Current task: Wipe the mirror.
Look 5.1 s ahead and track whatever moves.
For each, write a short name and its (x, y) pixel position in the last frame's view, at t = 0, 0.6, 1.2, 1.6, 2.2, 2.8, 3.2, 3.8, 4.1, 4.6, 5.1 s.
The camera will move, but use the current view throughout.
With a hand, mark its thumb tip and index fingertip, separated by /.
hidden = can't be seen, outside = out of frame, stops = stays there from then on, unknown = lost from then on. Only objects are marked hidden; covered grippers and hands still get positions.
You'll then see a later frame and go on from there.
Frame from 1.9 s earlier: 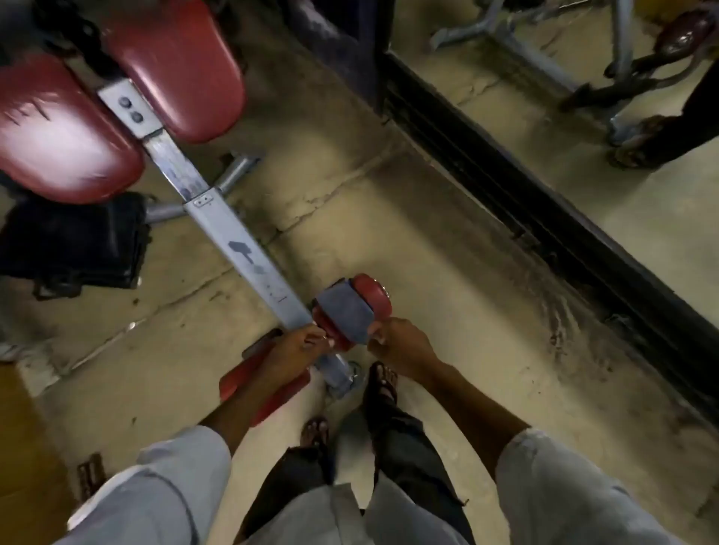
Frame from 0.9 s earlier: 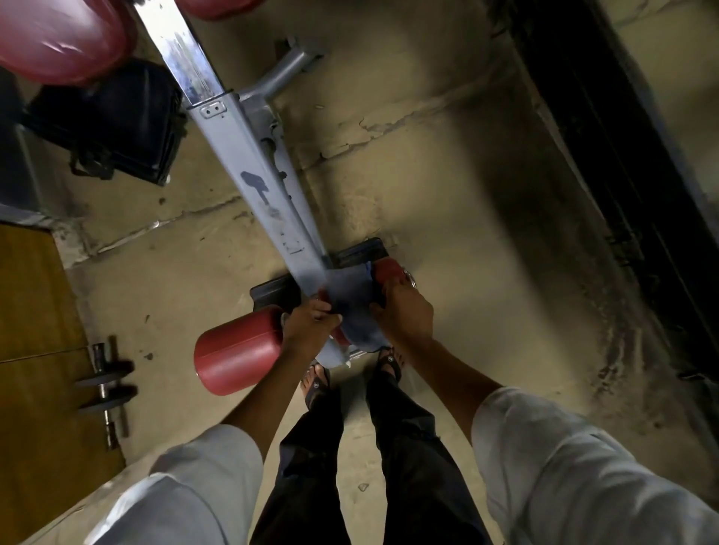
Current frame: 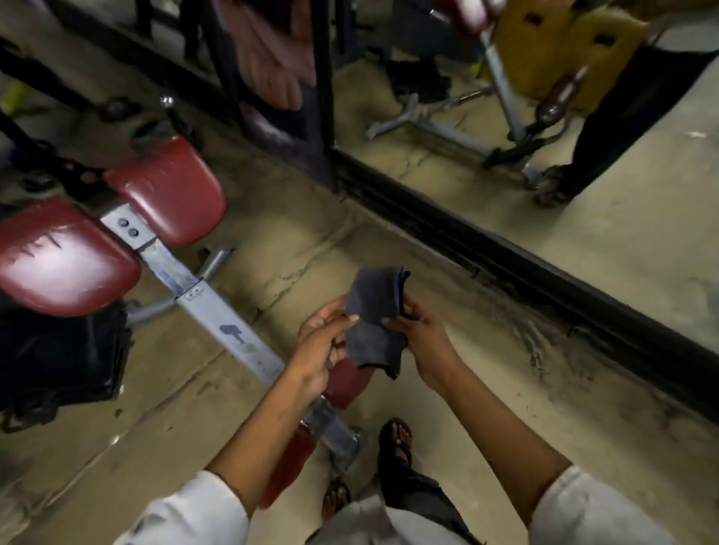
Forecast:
grey-blue towel: (375, 318) outside hidden hidden hidden hidden hidden hidden hidden hidden hidden
left hand: (357, 322)/(358, 307) (718, 293)/(712, 277) outside unknown
right hand: (387, 324)/(382, 299) outside outside unknown

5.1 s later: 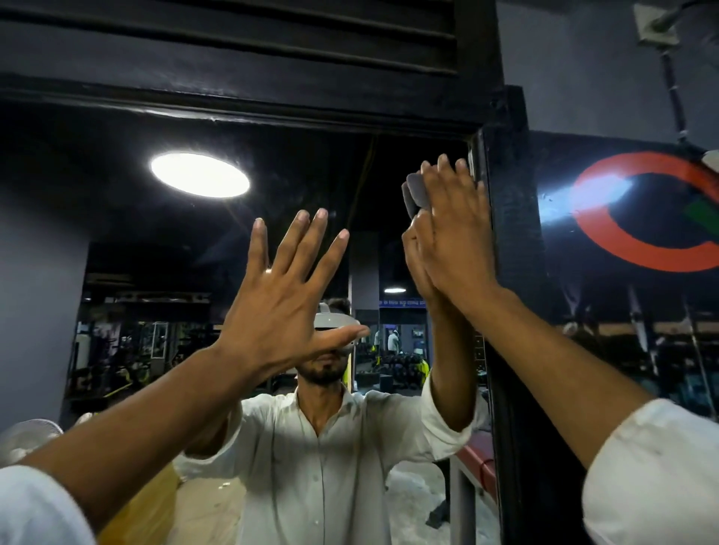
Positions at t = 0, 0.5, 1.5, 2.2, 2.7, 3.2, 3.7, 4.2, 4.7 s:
grey-blue towel: (419, 191) (415, 223) (364, 259) (196, 261) (183, 161) (182, 261) (229, 308) (292, 372) (426, 371)
left hand: (364, 324)/(339, 231) (362, 337)/(334, 243) (274, 315)/(251, 233) (147, 260)/(153, 203) (124, 208)/(121, 151) (141, 292)/(144, 224) (165, 334)/(174, 268) (257, 348)/(262, 282) (294, 383)/(301, 313)
right hand: (423, 209)/(432, 165) (419, 242)/(431, 194) (372, 273)/(385, 225) (215, 272)/(194, 219) (190, 172)/(182, 124) (199, 279)/(189, 226) (246, 328)/(240, 272) (311, 390)/(302, 333) (427, 391)/(445, 340)

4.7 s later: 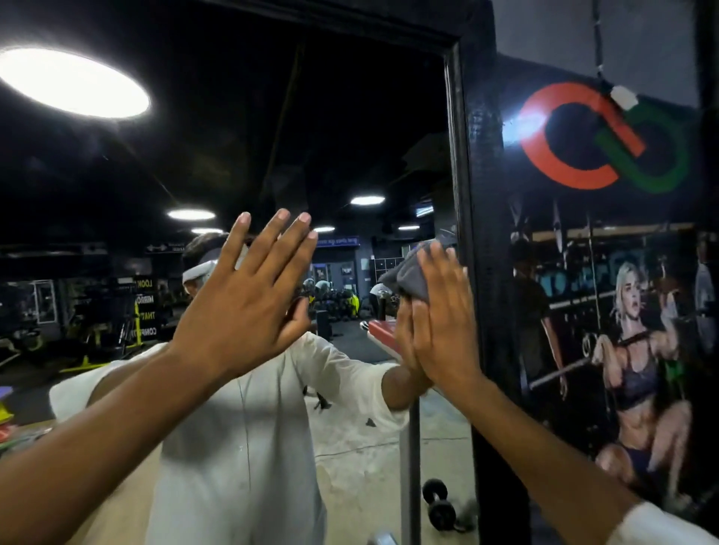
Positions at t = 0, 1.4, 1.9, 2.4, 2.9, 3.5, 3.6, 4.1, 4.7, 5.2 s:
grey-blue towel: (413, 275) (18, 234) (12, 65) outside (190, 118) (289, 217) (237, 315) (208, 374) (67, 121) outside
left hand: (303, 294)/(302, 228) outside outside outside (3, 285)/outside (148, 304)/(153, 232) (170, 330)/(187, 262) (137, 328)/(139, 249) outside outside
right hand: (414, 292)/(430, 247) (68, 242)/outside (30, 76)/outside outside (198, 133)/(210, 83) (305, 237)/(315, 188) (257, 328)/(235, 276) (246, 369)/(191, 332) (100, 144)/(72, 65) outside

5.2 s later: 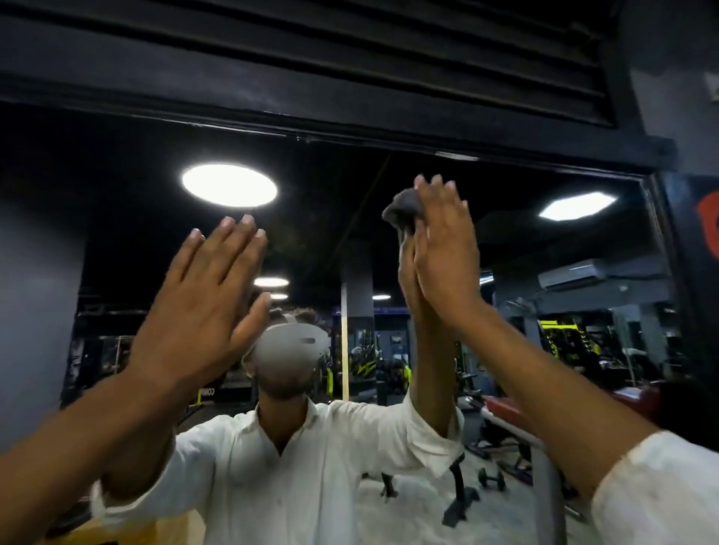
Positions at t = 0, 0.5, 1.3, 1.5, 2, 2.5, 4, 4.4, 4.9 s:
grey-blue towel: (407, 207) (379, 157) (300, 168) (297, 150) (201, 206) (234, 228) (280, 259) (254, 342) (212, 301)
left hand: (263, 294)/(252, 232) (230, 288)/(239, 226) (212, 273)/(209, 212) (213, 275)/(209, 210) (129, 323)/(130, 251) (125, 359)/(133, 283) (190, 332)/(194, 260) (160, 328)/(172, 257) (159, 329)/(172, 258)
right hand: (415, 222)/(423, 175) (393, 168)/(396, 131) (322, 178)/(307, 128) (321, 170)/(318, 117) (224, 221)/(205, 162) (248, 246)/(245, 194) (291, 262)/(291, 221) (266, 351)/(259, 296) (222, 301)/(219, 247)

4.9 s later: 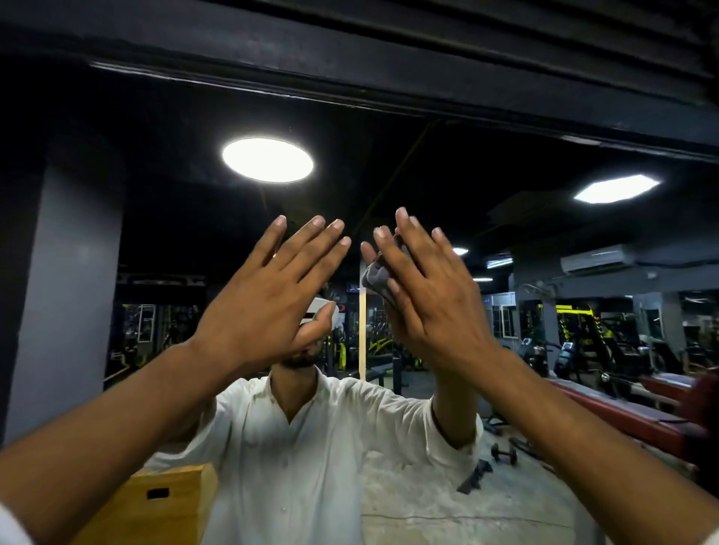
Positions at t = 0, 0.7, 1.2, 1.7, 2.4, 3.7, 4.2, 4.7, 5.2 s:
grey-blue towel: (380, 275) (417, 211) (340, 245) (302, 187) (170, 198) (343, 258) (482, 276) (326, 364) (236, 286)
left hand: (332, 299)/(338, 235) (331, 299)/(336, 237) (231, 269)/(240, 204) (231, 269)/(238, 203) (141, 230)/(130, 164) (227, 357)/(234, 287) (314, 318)/(318, 252) (316, 319)/(320, 254) (207, 294)/(200, 224)
right hand: (390, 275)/(386, 226) (425, 217)/(425, 180) (351, 249)/(347, 209) (315, 195)/(313, 154) (196, 212)/(167, 159) (356, 278)/(356, 225) (489, 292)/(503, 253) (355, 393)/(327, 352) (285, 368)/(239, 324)

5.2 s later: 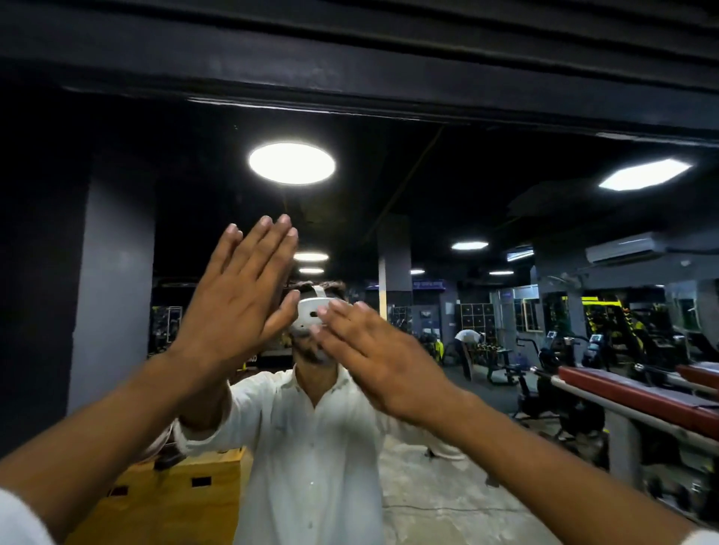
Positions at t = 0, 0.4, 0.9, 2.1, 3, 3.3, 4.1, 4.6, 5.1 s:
grey-blue towel: (316, 281) (251, 224) (162, 146) (90, 265) (206, 369) (295, 319) (84, 261) (62, 185) (39, 122)
left hand: (295, 288)/(286, 229) (165, 281)/(153, 215) (133, 252)/(117, 186) (89, 307)/(78, 239) (183, 327)/(182, 264) (165, 377)/(167, 312) outside outside outside
right hand: (358, 351)/(323, 313) (248, 310)/(216, 265) (165, 169)/(159, 125) (112, 283)/(82, 232) (232, 388)/(208, 337) (307, 341)/(307, 289) (113, 276)/(78, 225) (77, 200)/(68, 147) (51, 138)/(40, 86)

